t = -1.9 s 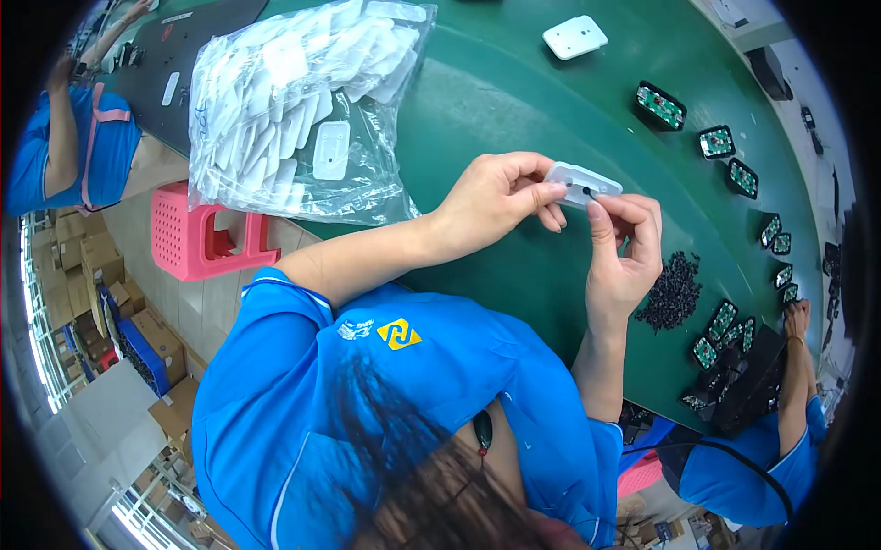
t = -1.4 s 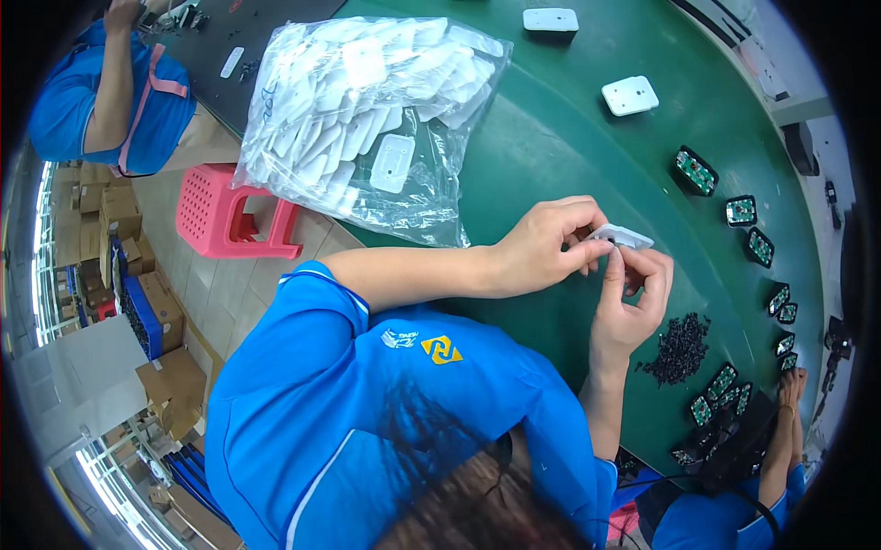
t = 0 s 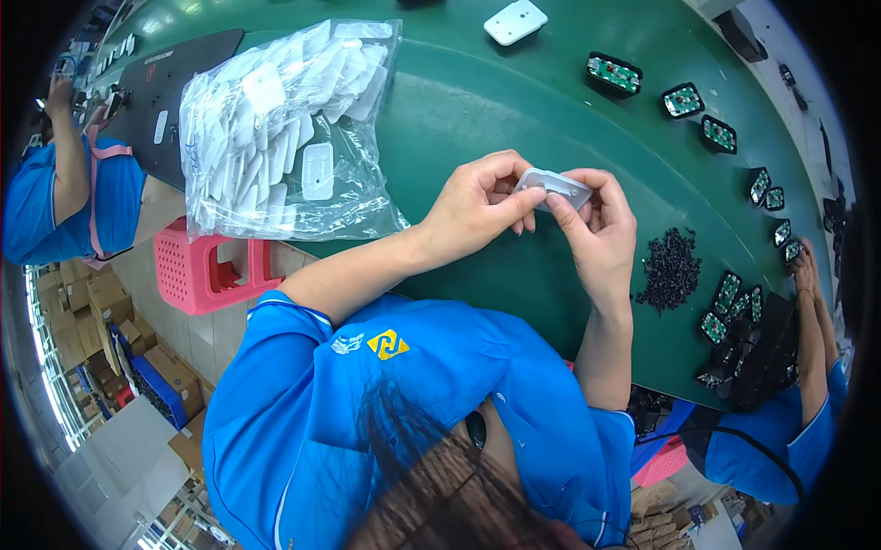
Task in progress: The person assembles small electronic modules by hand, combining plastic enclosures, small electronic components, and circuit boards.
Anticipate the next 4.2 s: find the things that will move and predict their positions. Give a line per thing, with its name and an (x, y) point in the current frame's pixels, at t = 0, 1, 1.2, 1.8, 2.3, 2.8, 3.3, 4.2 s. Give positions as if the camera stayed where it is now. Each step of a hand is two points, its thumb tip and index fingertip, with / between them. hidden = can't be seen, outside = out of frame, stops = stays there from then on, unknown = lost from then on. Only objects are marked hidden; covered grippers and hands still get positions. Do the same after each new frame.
white plastic cover plate: (555, 187) (547, 144) (547, 154) (546, 140) (578, 163) hidden hidden (552, 46)
black housing with circuit board: (614, 74) (614, 74) (598, 60) (638, 179) (622, 167) (574, 157) (597, 160) (561, 62)
small black button pin: hidden (540, 136) (543, 144) (564, 155) (582, 165) hidden hidden hidden
left hand: (540, 196)/(539, 194) (532, 119)/(529, 124) (541, 124)/(537, 120) (548, 173)/(548, 122) (548, 154)/(579, 130) (529, 154)/(574, 140) (558, 153)/(583, 123) (546, 42)/(523, 19)
right hand: (549, 202)/(563, 180) (613, 113)/(618, 104) (583, 89)/(593, 55) (618, 175)/(636, 161) (628, 187)/(644, 156) (589, 181)/(595, 149) (594, 157)/(599, 131) (656, 265)/(673, 257)

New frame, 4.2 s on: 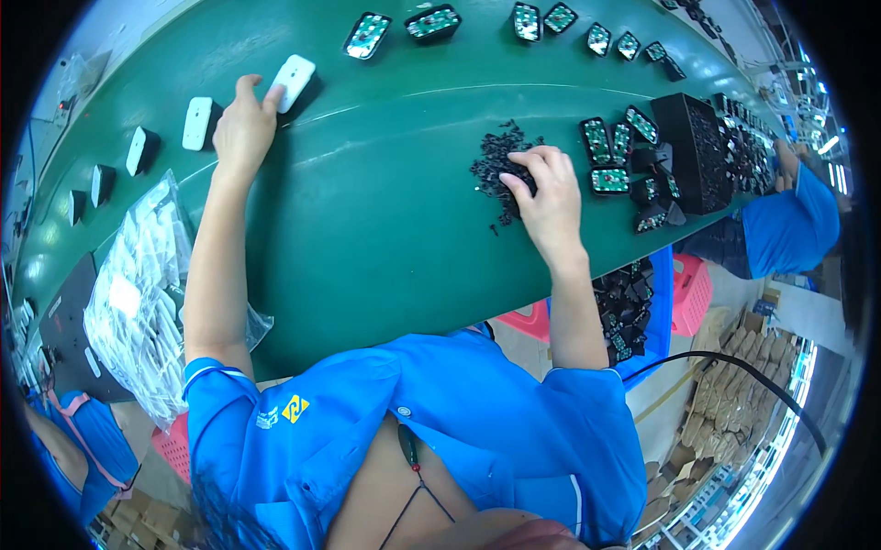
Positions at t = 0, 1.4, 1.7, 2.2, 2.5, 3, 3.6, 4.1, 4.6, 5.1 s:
white plastic cover plate: (292, 82) (223, 124) stops
white plastic cover plate: hidden hidden (143, 323) (257, 267) (294, 234) (304, 224) (315, 234) (324, 241) (309, 208) (314, 202)
black housing with circuit board: (303, 91) hidden hidden (221, 140) stops
black housing with circuit board: (366, 36) (366, 36) (366, 36) (366, 36) (366, 36) (366, 36) (366, 36) (366, 36) (366, 36) (331, 64)
small black button pin: hidden (440, 133) (428, 150) (311, 234) (321, 228) (325, 225) hidden hidden (312, 200) hidden
left hand: (279, 87)/(255, 83) (185, 302)/(166, 300) (162, 309)/(156, 310) (255, 266)/(275, 257) (300, 238)/(321, 231) (314, 232)/(326, 222) (333, 243)/(330, 242) (334, 243)/(338, 241) (293, 197)/(297, 191) (355, 209)/(308, 169)
right hand: (506, 178)/(516, 158) (445, 140)/(446, 137) (438, 152)/(440, 149) (324, 239)/(325, 229) (334, 237)/(337, 228) (336, 231)/(347, 225) (345, 232)/(360, 231) (350, 233)/(358, 215) (347, 115)/(345, 94) (338, 74)/(329, 33)

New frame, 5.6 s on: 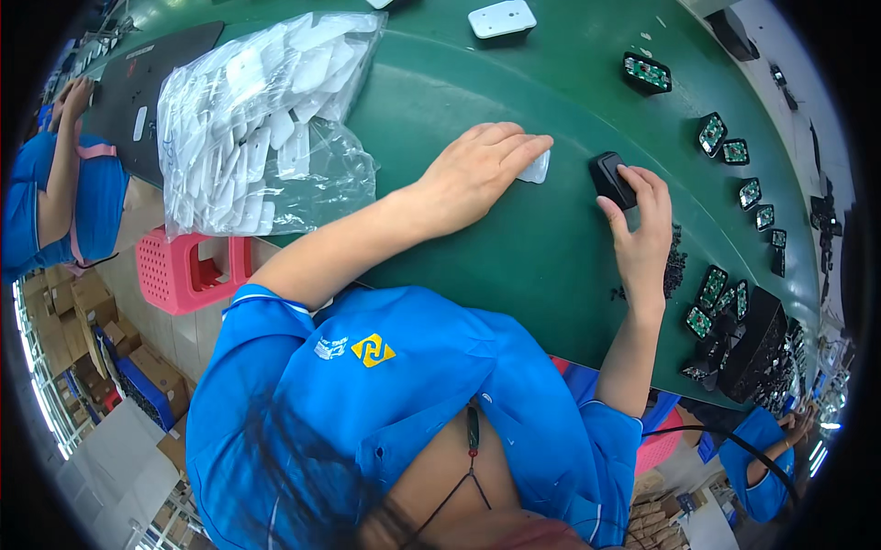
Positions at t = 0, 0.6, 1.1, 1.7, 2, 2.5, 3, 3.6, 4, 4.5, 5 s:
white plastic cover plate: (533, 164) hidden hidden hidden (576, 80) (568, 55) (534, 36) stops
white plastic cover plate: hidden hidden hidden hidden hidden hidden hidden hidden (350, 163) (493, 285) (517, 178)
black housing with circuit board: (613, 180) (504, 157) (500, 157) (534, 159) (572, 91) (570, 70) (535, 54) stops
small black button pin: hidden hidden hidden hidden hidden hidden hidden hidden (628, 182) (591, 202) (529, 199)
left hand: (510, 171)/(544, 132) (479, 161)/(514, 133) (458, 163)/(509, 146) (496, 158)/(519, 123) (553, 70)/(546, 63) (546, 47)/(533, 37) (544, 154)/(558, 111) (288, 134)/(278, 119) (324, 163)/(331, 151) (475, 302)/(506, 239) (498, 192)/(496, 178)
right hand: (606, 198)/(626, 168) (537, 179)/(529, 141) (528, 185)/(520, 152) (535, 153)/(532, 122) (670, 158)/(670, 141) (678, 232)/(683, 230) (675, 223)/(680, 225) (699, 210)/(703, 201) (634, 190)/(640, 183) (590, 218)/(597, 213) (532, 211)/(548, 211)

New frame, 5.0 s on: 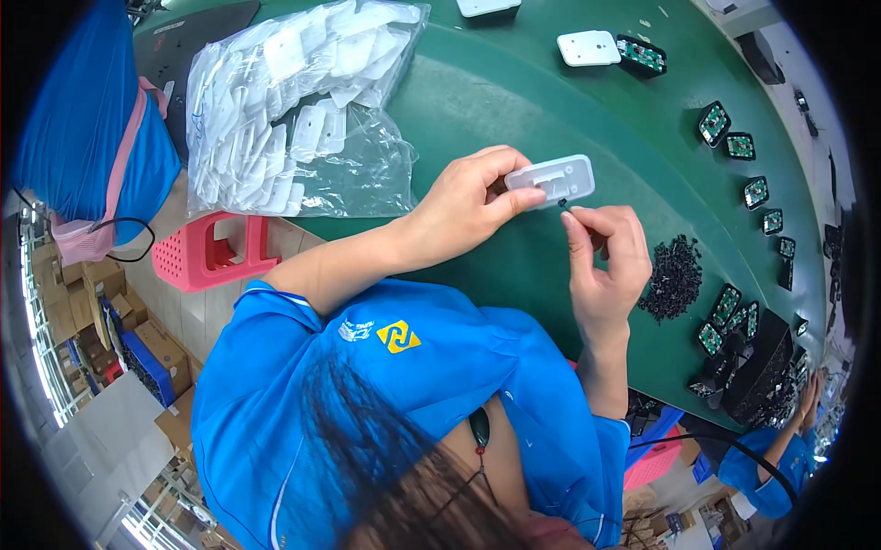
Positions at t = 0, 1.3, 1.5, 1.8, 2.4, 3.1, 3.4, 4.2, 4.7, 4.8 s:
white plastic cover plate: (551, 181) (558, 185) (560, 194) (559, 202) (533, 161) (550, 145) (568, 174) (602, 125) (617, 103) (621, 97)
black housing with circuit board: (640, 56) (640, 56) (640, 56) (640, 56) (640, 56) (637, 191) (642, 204) (554, 168) (592, 130) (622, 81)
small black button pin: (563, 203) (553, 195) (554, 201) (546, 183) (531, 154) (556, 165) (569, 171) hidden hidden hidden
left hand: (532, 194)/(530, 180) (536, 200)/(539, 192) (537, 202)/(541, 199) (541, 206)/(547, 201) (532, 133)/(539, 125) (541, 179)/(552, 123) (541, 174)/(583, 148) (516, 173)/(559, 150) (567, 133)/(568, 107) (599, 88)/(591, 77)
right hand: (565, 215)/(580, 216) (551, 207)/(568, 207) (559, 210)/(586, 186) (559, 211)/(578, 206) (650, 78)/(644, 39) (654, 187)/(666, 184) (636, 215)/(654, 197) (573, 183)/(570, 158) (636, 165)/(643, 147) (698, 204)/(702, 193)

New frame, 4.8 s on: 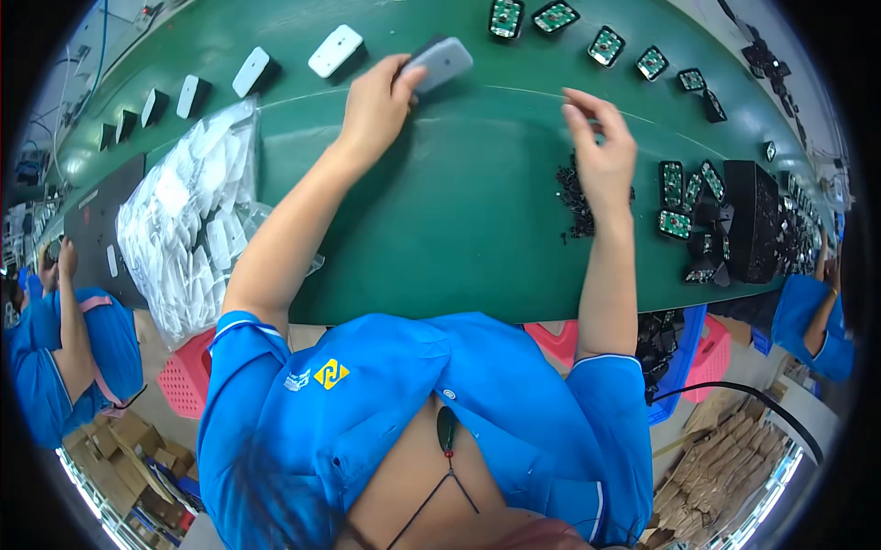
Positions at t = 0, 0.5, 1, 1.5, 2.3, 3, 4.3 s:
white plastic cover plate: (438, 65) (434, 39) (325, 65) stops
white plastic cover plate: hidden hidden hidden hidden (386, 230) (421, 182) (427, 182)
black housing with circuit board: (432, 51) (434, 53) hidden hidden hidden (338, 70) (338, 70)
small black button pin: hidden hidden hidden hidden (398, 193) (426, 171) hidden
left hand: (419, 70)/(414, 65) (421, 46)/(395, 31) (333, 201)/(321, 189) (236, 188)/(228, 182) (385, 206)/(394, 182) (402, 177)/(405, 157) (414, 187)/(412, 185)
right hand: (569, 108)/(569, 95) (600, 150)/(605, 144) (600, 133)/(606, 133) (553, 100)/(555, 96) (405, 194)/(403, 161) (434, 179)/(444, 175) (428, 192)/(439, 170)

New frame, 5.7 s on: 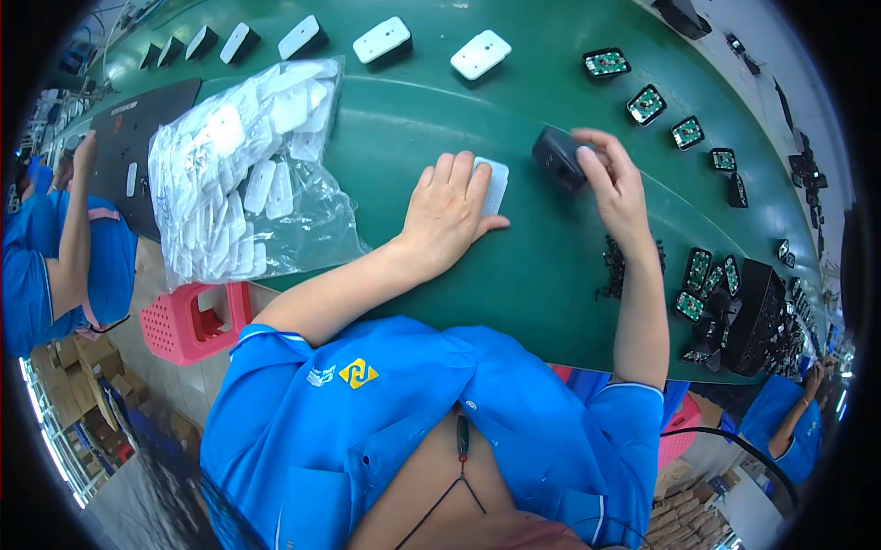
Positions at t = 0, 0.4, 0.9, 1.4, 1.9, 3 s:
white plastic cover plate: (487, 187) (499, 193) hidden hidden hidden outside
black housing with circuit board: (560, 157) (553, 204) (471, 198) (476, 195) (502, 124) (456, 1)
left hand: (499, 226)/(486, 165) (475, 200)/(506, 167) (451, 199)/(487, 175) (451, 213)/(486, 180) (485, 130)/(487, 95) outside
right hand: (579, 152)/(574, 138) (575, 221)/(576, 189) (517, 208)/(506, 178) (517, 205)/(499, 179) (559, 155)/(562, 125) (650, 209)/(655, 211)

